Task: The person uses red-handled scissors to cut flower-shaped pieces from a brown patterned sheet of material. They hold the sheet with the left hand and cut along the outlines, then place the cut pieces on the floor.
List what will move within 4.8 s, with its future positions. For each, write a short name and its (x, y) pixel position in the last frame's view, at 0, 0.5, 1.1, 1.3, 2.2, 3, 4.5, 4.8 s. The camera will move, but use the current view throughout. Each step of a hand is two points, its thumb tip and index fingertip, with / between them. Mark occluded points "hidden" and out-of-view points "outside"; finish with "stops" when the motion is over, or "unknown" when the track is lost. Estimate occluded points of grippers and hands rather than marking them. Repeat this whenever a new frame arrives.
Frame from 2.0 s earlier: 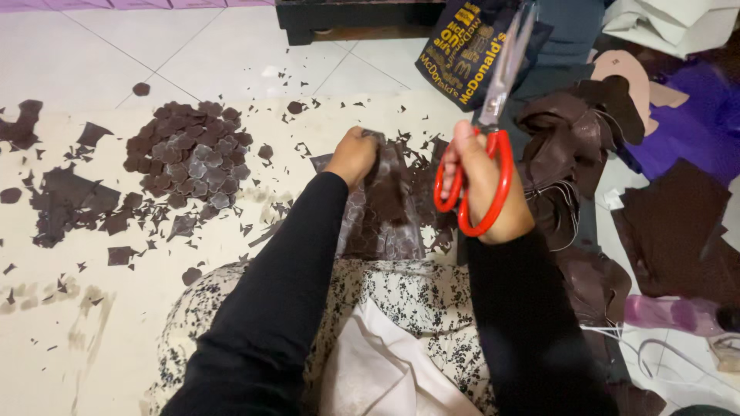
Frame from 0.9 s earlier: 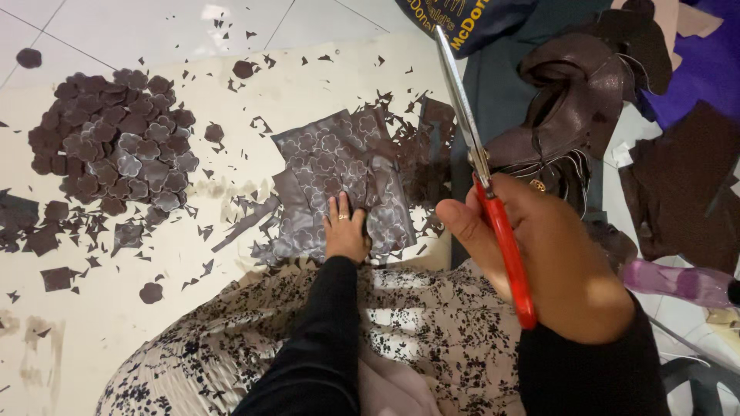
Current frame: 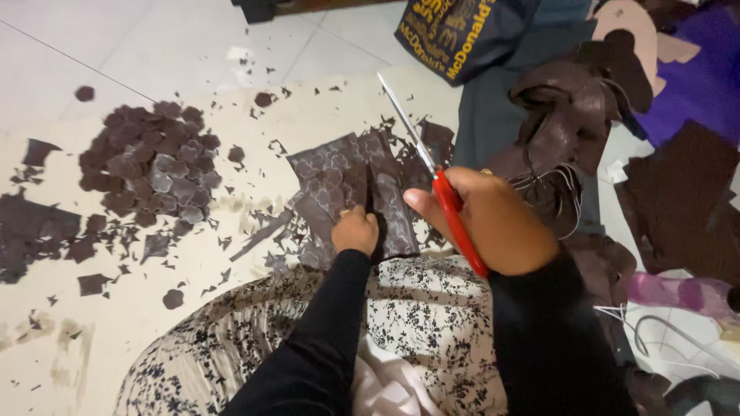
red-handled scissors: (437, 176) (409, 148) (443, 110) (467, 109) (509, 92) (378, 169) (378, 165) (387, 161)
brown flower-patterned sheet: (350, 194) (359, 194) (359, 177) (363, 174) (367, 96) (224, 43) (221, 41) (246, 38)
left hand: (372, 208)/(364, 211) (367, 138)/(359, 150) (288, 71)/(287, 90) (305, 109)/(309, 113) (368, 168)/(373, 137) (300, 98)/(320, 87) (297, 94)/(319, 77) (317, 100)/(342, 88)
right hand: (408, 198)/(454, 215) (384, 173)/(416, 182) (406, 154)/(400, 128) (426, 151)/(421, 118) (460, 99)/(459, 90) (370, 179)/(365, 197) (365, 173)/(379, 210) (375, 167)/(380, 201)

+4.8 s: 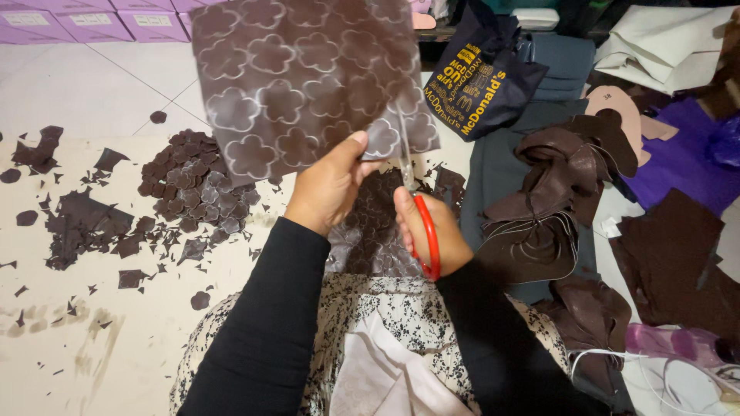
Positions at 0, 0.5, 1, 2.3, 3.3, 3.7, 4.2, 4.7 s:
red-handled scissors: (412, 187) (414, 189) (411, 193) (417, 185) (431, 182) (430, 181) (436, 179) (457, 172)
brown flower-patterned sheet: (312, 83) (313, 82) (315, 91) (333, 99) (350, 106) (346, 104) (354, 100) (389, 113)
left hand: (360, 134)/(380, 127) (358, 137)/(379, 134) (358, 146)/(370, 146) (378, 154)/(388, 156) (397, 164)/(416, 167) (395, 163)/(415, 168) (396, 166)/(406, 174) (385, 148)/(404, 153)
right hand: (401, 191)/(401, 222) (405, 191)/(412, 225) (396, 199)/(414, 226) (406, 184)/(408, 222) (424, 176)/(410, 211) (415, 176)/(413, 215) (427, 173)/(420, 210) (444, 174)/(438, 207)

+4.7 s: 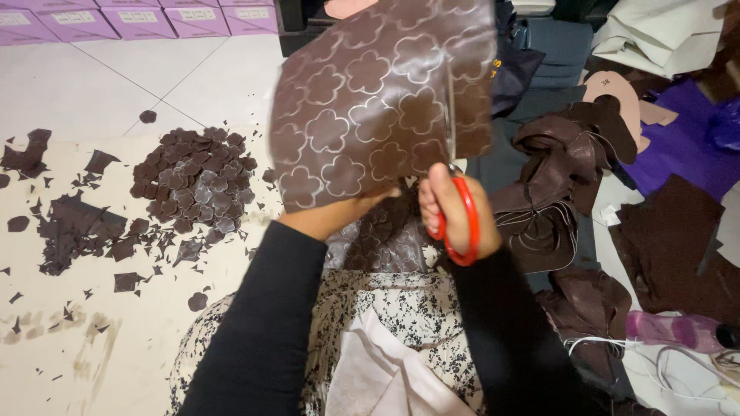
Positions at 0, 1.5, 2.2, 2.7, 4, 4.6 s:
red-handled scissors: (452, 165) (394, 202) (404, 196) (403, 196) (390, 195) (389, 193)
brown flower-patterned sheet: (382, 106) (351, 130) stops
left hand: (377, 142)/(398, 146) (347, 121)/(344, 120) (362, 136)/(353, 120) (356, 136)/(347, 114) (335, 109)/(341, 120) (340, 111)/(331, 136)
right hand: (439, 168)/(434, 201) (390, 213)/(399, 239) (394, 200)/(402, 232) (397, 205)/(400, 233) (381, 206)/(391, 235) (384, 200)/(391, 234)

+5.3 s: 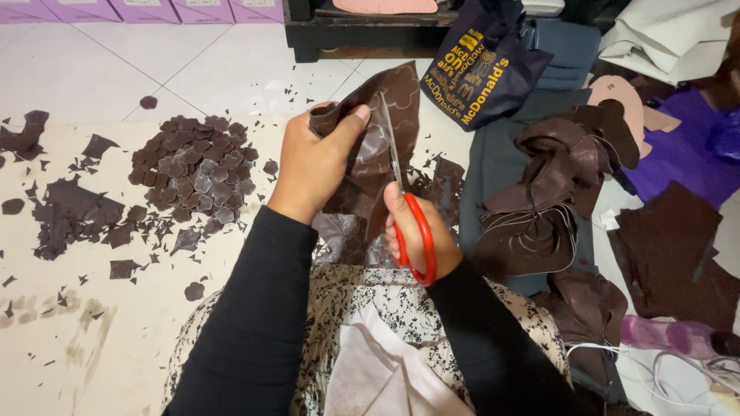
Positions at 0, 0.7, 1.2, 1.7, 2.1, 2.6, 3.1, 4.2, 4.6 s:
red-handled scissors: (400, 187) (403, 183) (408, 179) (404, 181) (408, 180) (413, 180) (414, 181) (437, 173) (504, 147)
brown flower-patterned sheet: (365, 139) (373, 143) (376, 150) (374, 150) (375, 159) (372, 179) (367, 190) (371, 196) (402, 165)
left hand: (363, 113)/(360, 132) (370, 119)/(371, 135) (377, 129)/(381, 139) (370, 117)/(372, 136) (377, 124)/(375, 142) (381, 138)/(380, 150) (384, 147)/(385, 156) (386, 156)/(387, 152) (341, 107)/(354, 109)
right hand: (393, 186)/(393, 225) (393, 183)/(397, 220) (401, 180)/(405, 217) (394, 182)/(402, 220) (399, 179)/(403, 218) (407, 178)/(410, 220) (403, 177)/(410, 217) (401, 194)/(396, 186) (448, 173)/(442, 138)

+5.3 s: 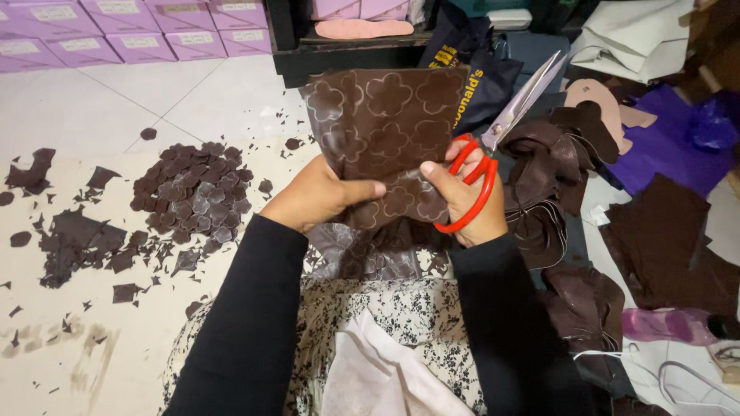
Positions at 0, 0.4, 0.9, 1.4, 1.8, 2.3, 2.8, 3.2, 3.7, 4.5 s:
red-handled scissors: (486, 148) (427, 174) (396, 187) stops
brown flower-patterned sheet: (387, 144) (301, 85) (296, 85) (294, 78) (286, 77) (300, 85) stops
left hand: (379, 192)/(384, 161) (331, 128)/(314, 89) (330, 123)/(317, 93) (332, 117)/(315, 84) (326, 117)/(303, 76) (337, 129)/(320, 90) stops
right hand: (428, 169)/(450, 160) (407, 191)/(411, 205) (383, 198)/(388, 217) (388, 192)/(398, 219) (386, 192)/(403, 220) (388, 194)/(396, 218) (385, 197)/(393, 222) (385, 197)/(395, 224) (388, 196)/(393, 222) (391, 194)/(395, 222)

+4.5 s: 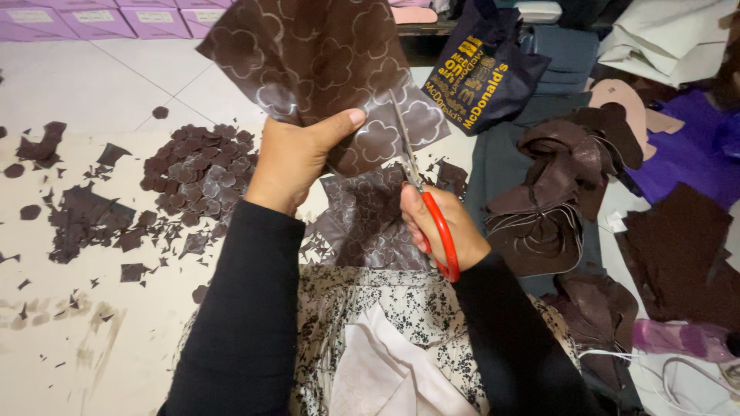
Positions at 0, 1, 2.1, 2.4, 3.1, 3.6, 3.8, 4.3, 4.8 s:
red-handled scissors: (417, 184) (412, 185) (416, 191) (411, 185) (416, 189) (416, 185) (418, 187) (412, 189) (403, 171)
brown flower-patterned sheet: (321, 69) (317, 70) (328, 76) (329, 71) (344, 76) (346, 67) (358, 73) (368, 89) (354, 74)
left hand: (357, 119)/(340, 77) (359, 124)/(348, 81) (356, 136)/(350, 89) (355, 130)/(351, 96) (366, 138)/(365, 113) (367, 132)/(367, 96) (375, 139)/(372, 101) (381, 152)/(383, 107) (371, 122)/(373, 107)
right hand: (409, 190)/(411, 219) (405, 192)/(408, 222) (404, 199)/(422, 222) (397, 192)/(417, 218) (403, 201)/(425, 225) (403, 197)/(422, 223) (408, 196)/(423, 226) (403, 198)/(413, 229) (390, 175)/(395, 206)

